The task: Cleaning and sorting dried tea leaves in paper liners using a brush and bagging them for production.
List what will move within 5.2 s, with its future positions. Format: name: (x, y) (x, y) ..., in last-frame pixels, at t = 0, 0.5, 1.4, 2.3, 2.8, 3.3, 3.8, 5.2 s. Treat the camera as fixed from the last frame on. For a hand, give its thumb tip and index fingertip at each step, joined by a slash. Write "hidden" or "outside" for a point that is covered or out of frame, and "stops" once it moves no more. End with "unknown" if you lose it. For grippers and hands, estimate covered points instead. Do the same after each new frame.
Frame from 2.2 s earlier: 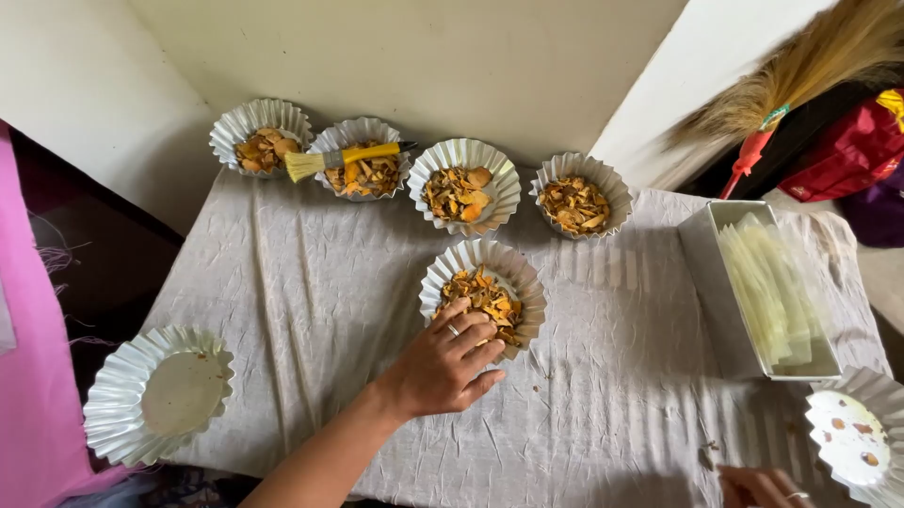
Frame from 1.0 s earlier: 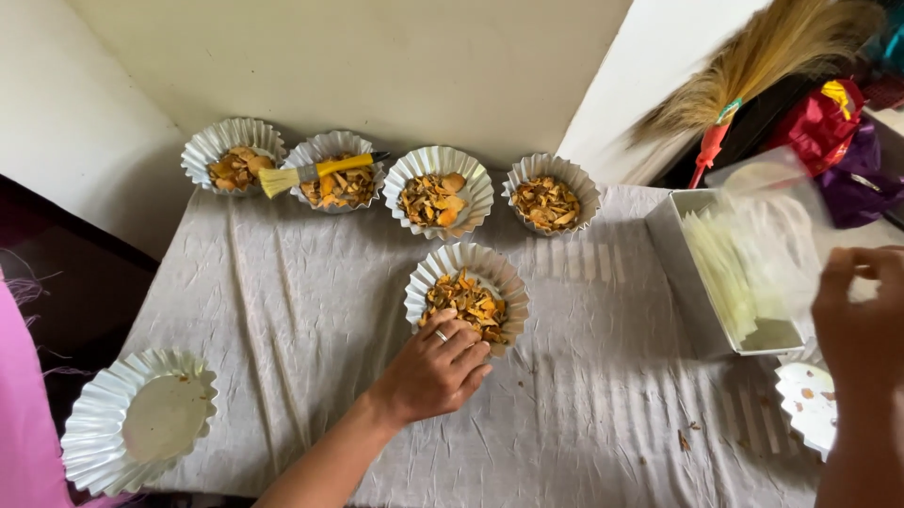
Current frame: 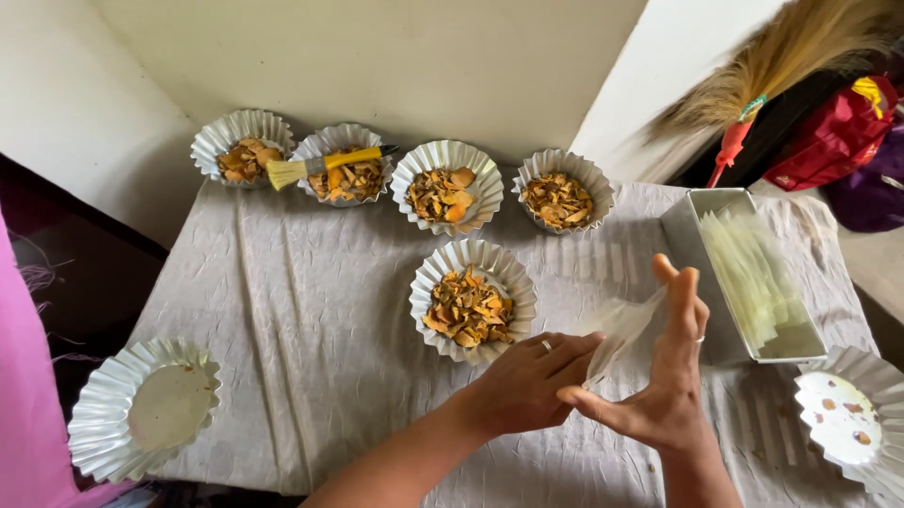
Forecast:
clear plastic zip bag: (619, 336) (600, 353) (581, 348) (581, 317) (571, 311) (567, 307) (561, 303) (595, 287)
fluted metal tin: (473, 299) (473, 299) (473, 299) (473, 299) (473, 299) (473, 299) (473, 299) (501, 306)
bunch of dried orange-brown leaves: (468, 308) (468, 308) (468, 308) (492, 306) (488, 296) (500, 294) (499, 293) (501, 311)
left hand: (579, 375)/(606, 349) (569, 374)/(589, 379) (543, 362)/(540, 372) (479, 337)/(498, 292) (485, 303)/(498, 276) (491, 311)/(510, 288) (507, 302)/(508, 285) (453, 294)/(454, 284)
right hand: (559, 391)/(689, 273) (540, 396)/(597, 312) (545, 378)/(561, 312) (550, 354)/(567, 273) (530, 354)/(551, 262) (525, 349)/(543, 256) (519, 343)/(542, 249) (563, 332)/(601, 236)

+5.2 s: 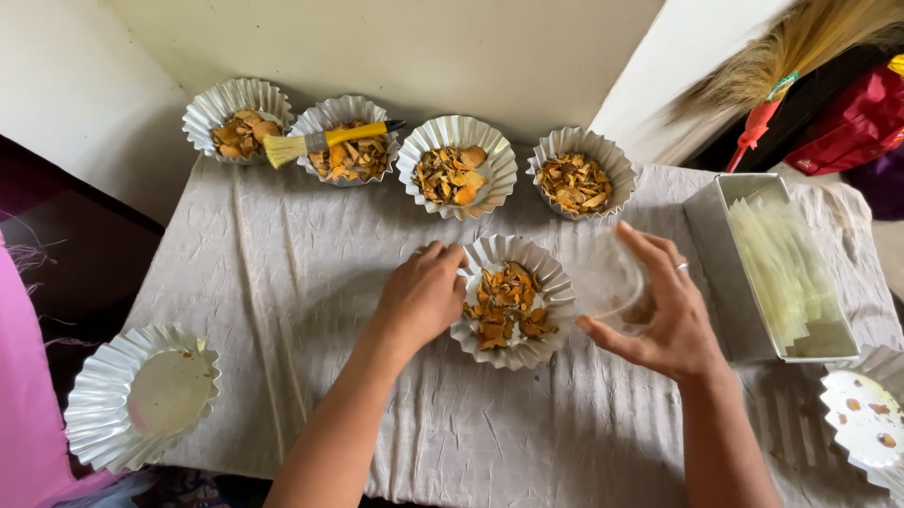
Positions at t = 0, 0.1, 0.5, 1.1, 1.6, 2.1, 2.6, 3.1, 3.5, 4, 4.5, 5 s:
clear plastic zip bag: (610, 282) (602, 286) (584, 291) (584, 288) (577, 293) (586, 288) (591, 288) (616, 282) (601, 284) (590, 296) (591, 294) (620, 287)
bunch of dried orange-brown leaves: (508, 305) (508, 305) (524, 303) (516, 283) (523, 276) (568, 294) (601, 305) (626, 297) (620, 306) (606, 313) (594, 302) (619, 288)
left hand: (459, 286)/(460, 274) (468, 275)/(477, 260) (509, 323)/(509, 290) (505, 273)/(516, 253) (541, 290)/(533, 254) (558, 272)/(574, 239) (601, 327)/(590, 288) (520, 317)/(525, 295) (496, 314)/(500, 295) (510, 295)/(509, 287) (568, 287)/(588, 262) (511, 315)/(527, 308)
right hand: (575, 329)/(619, 228) (574, 333)/(604, 239) (563, 337)/(587, 243) (552, 328)/(579, 239) (540, 331)/(560, 244) (545, 320)/(593, 233) (568, 320)/(619, 238) (586, 314)/(643, 227) (579, 329)/(619, 236) (562, 338)/(587, 247) (558, 334)/(602, 242) (583, 326)/(638, 227)

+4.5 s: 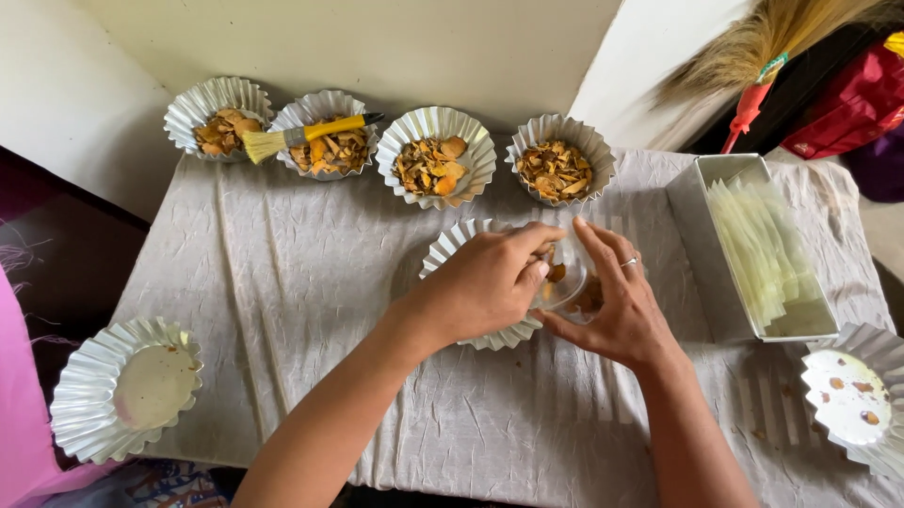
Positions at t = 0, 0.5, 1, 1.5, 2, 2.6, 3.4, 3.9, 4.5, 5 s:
clear plastic zip bag: (571, 278) (597, 270) (586, 268) (580, 272) (561, 280) (582, 265) (571, 272) stops
bunch of dried orange-brown leaves: (573, 286) (596, 271) (589, 274) (587, 282) (571, 290) (580, 265) (568, 273) stops
left hand: (540, 270)/(561, 245) (494, 303)/(510, 295) (455, 300)/(474, 283) (469, 296)/(482, 284) (503, 279)/(507, 272) (498, 293)/(518, 271) (492, 266)/(501, 262) (507, 263)/(524, 245) (476, 304)/(490, 294) (501, 276)/(494, 276)
right hand: (540, 319)/(579, 226) (562, 310)/(614, 209) (557, 313)/(604, 213) (553, 320)/(590, 219) (536, 319)/(573, 224) (550, 308)/(603, 212) (542, 311)/(586, 216) (541, 313)/(589, 217) (540, 314)/(582, 219) (541, 317)/(584, 223)

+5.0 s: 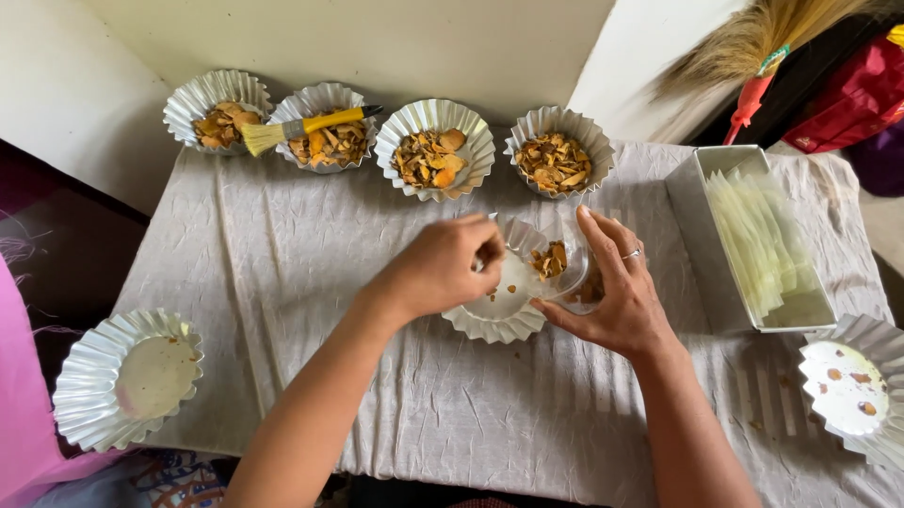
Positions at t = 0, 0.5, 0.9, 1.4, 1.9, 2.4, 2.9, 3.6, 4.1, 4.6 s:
fluted metal tin: (494, 278) (494, 278) (494, 278) (502, 277) (511, 283) stops
left hand: (499, 267)/(491, 267) (507, 255)/(504, 258) (473, 308)/(480, 298) (466, 304)/(473, 306) (481, 308)/(498, 297) (496, 306)/(518, 303) (529, 249)/(533, 242) (492, 298)/(494, 268) (496, 301)/(493, 294) (489, 295)/(494, 290)

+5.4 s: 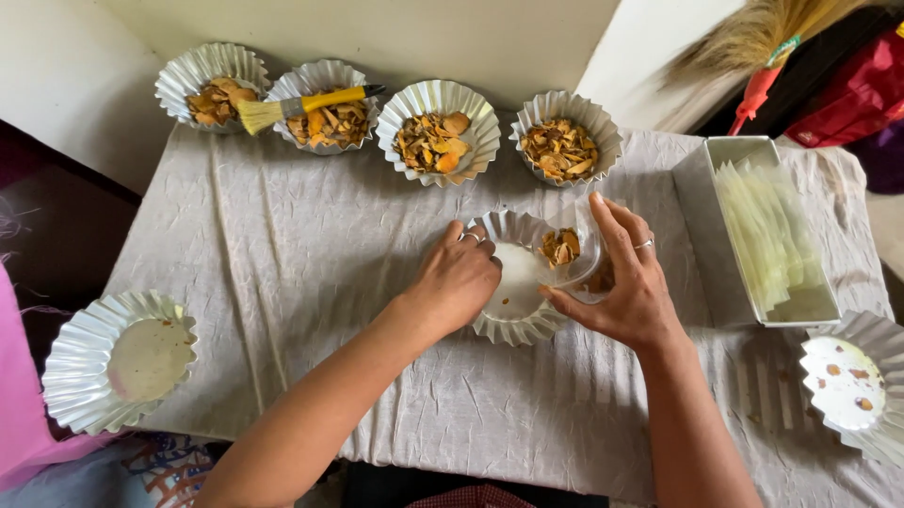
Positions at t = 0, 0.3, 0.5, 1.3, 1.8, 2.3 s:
clear plastic zip bag: (573, 253) (571, 254) (572, 253) (581, 252) (594, 279) (605, 300)
bunch of dried orange-brown leaves: (568, 254) (567, 254) (566, 253) (575, 249) (599, 311) (599, 319)
left hand: (480, 280)/(486, 280) (495, 308)/(499, 300) (503, 299)/(508, 290) (589, 304)/(555, 246) (566, 291)/(576, 293) (583, 297)/(574, 296)
right hand: (547, 291)/(593, 198) (546, 293)/(593, 196) (546, 294)/(593, 196) (548, 287)/(612, 197) (609, 316)/(639, 206) (637, 242)/(600, 231)

